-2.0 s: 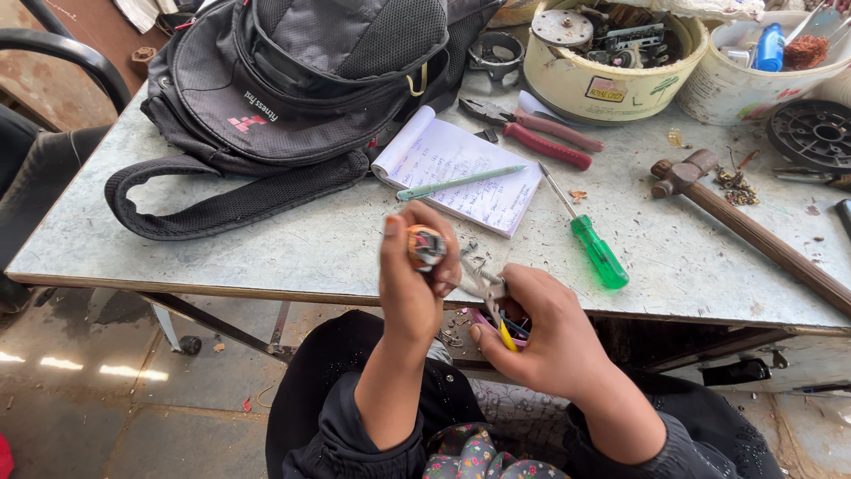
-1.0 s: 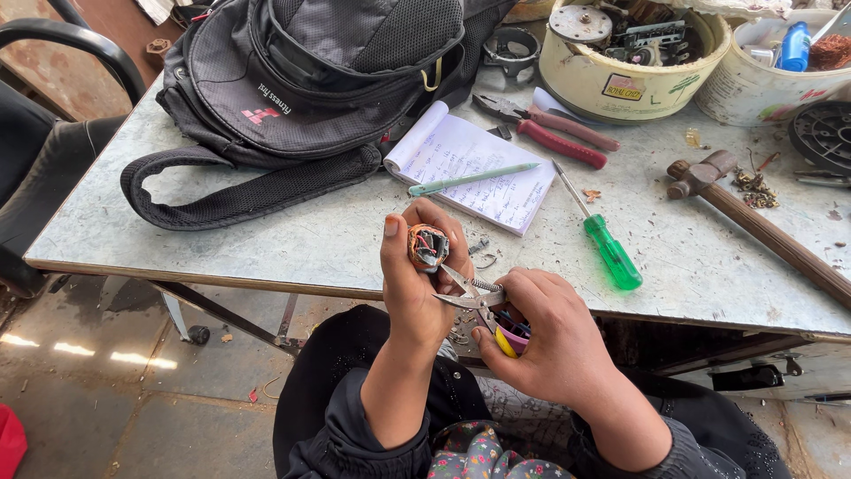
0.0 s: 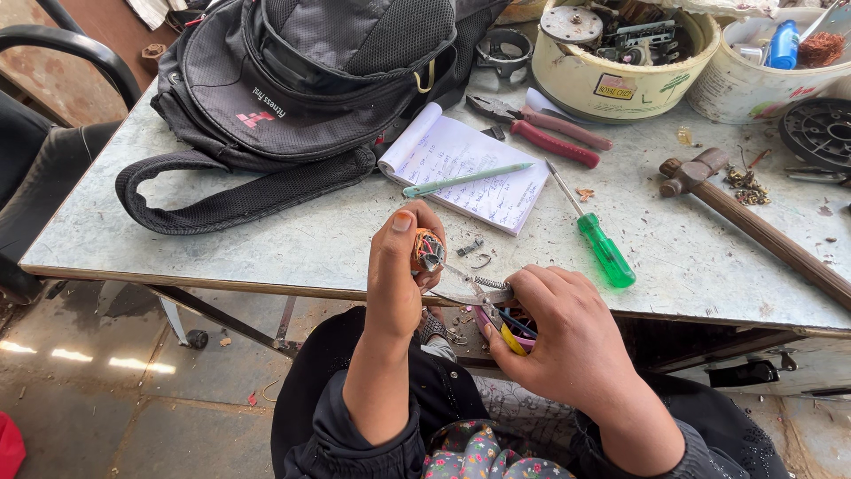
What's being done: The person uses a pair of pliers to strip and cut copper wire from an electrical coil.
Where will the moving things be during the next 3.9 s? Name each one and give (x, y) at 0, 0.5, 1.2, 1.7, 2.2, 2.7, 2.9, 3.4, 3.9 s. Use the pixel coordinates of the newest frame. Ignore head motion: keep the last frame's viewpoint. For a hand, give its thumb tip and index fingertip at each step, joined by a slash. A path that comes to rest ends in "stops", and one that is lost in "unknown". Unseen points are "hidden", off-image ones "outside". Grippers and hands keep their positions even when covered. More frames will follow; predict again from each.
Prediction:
small copper wire coil: (427, 251) (442, 264) (424, 250) (425, 248) (430, 249) (438, 249) (447, 255) (456, 260) (425, 244)
yellow and red handled cutting pliers: (489, 307) (503, 317) (482, 311) (490, 307) (496, 307) (500, 309) (505, 313) (508, 317) (483, 307)
left hand: (401, 215)/(435, 246) (433, 227)/(439, 263) (404, 207)/(444, 261) (400, 203)/(444, 256) (406, 204)/(443, 253) (416, 210)/(448, 250) (433, 217)/(450, 249) (443, 221)/(461, 253) (407, 202)/(444, 251)
right hand: (496, 334)/(516, 297) (516, 349)/(532, 315) (480, 334)/(500, 306) (497, 334)/(516, 303) (505, 340)/(523, 306) (511, 341)/(525, 303) (518, 346)/(529, 306) (519, 350)/(538, 317) (482, 333)/(512, 315)

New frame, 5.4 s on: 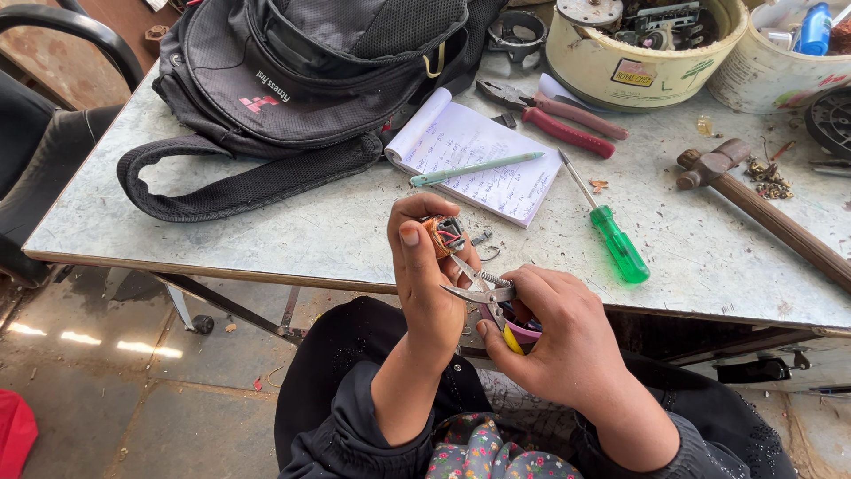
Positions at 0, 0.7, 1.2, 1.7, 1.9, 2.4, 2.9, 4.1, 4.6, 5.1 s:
small copper wire coil: (445, 236) (450, 250) (443, 259) (461, 264) (467, 268) (464, 255) (460, 246) (480, 234) (489, 236) (481, 239)
yellow and red handled cutting pliers: (495, 302) (500, 309) (508, 307) (502, 295) (504, 299) (501, 306) (498, 301) (510, 266) (517, 269) (514, 282)
left hand: (399, 230)/(447, 214) (420, 232)/(452, 228) (403, 226)/(453, 231) (422, 233)/(471, 237) (433, 247)/(474, 246) (428, 232)/(465, 242) (434, 211)/(469, 236) (443, 220)/(486, 220) (460, 219)/(492, 230) (452, 215)/(484, 239)
right hand: (487, 327)/(503, 294) (493, 338)/(519, 312) (497, 328)/(520, 293) (491, 310)/(517, 269) (492, 314)/(514, 276) (482, 350)/(507, 343) (495, 352)/(505, 344) (501, 283)/(526, 246) (509, 282)/(542, 271) (503, 307)/(518, 306)

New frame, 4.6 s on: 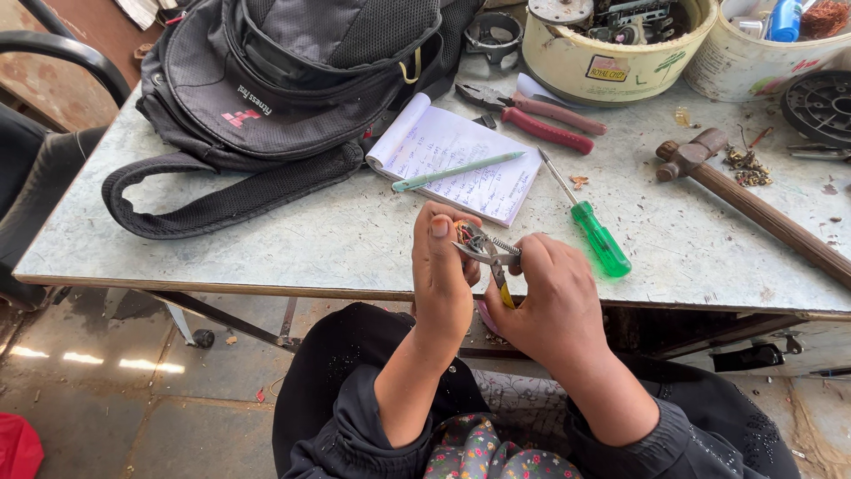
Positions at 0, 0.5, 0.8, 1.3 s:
small copper wire coil: (467, 237) (460, 240) (455, 249) (443, 245)
yellow and red handled cutting pliers: (499, 267) (496, 281) (495, 292) (502, 287)
left hand: (436, 221)/(471, 230) (430, 218)/(463, 239) (430, 215)/(461, 240) (430, 203)/(462, 242)
right hand: (492, 281)/(522, 268) (486, 307)/(501, 305) (485, 330)/(500, 323) (489, 334)/(513, 322)

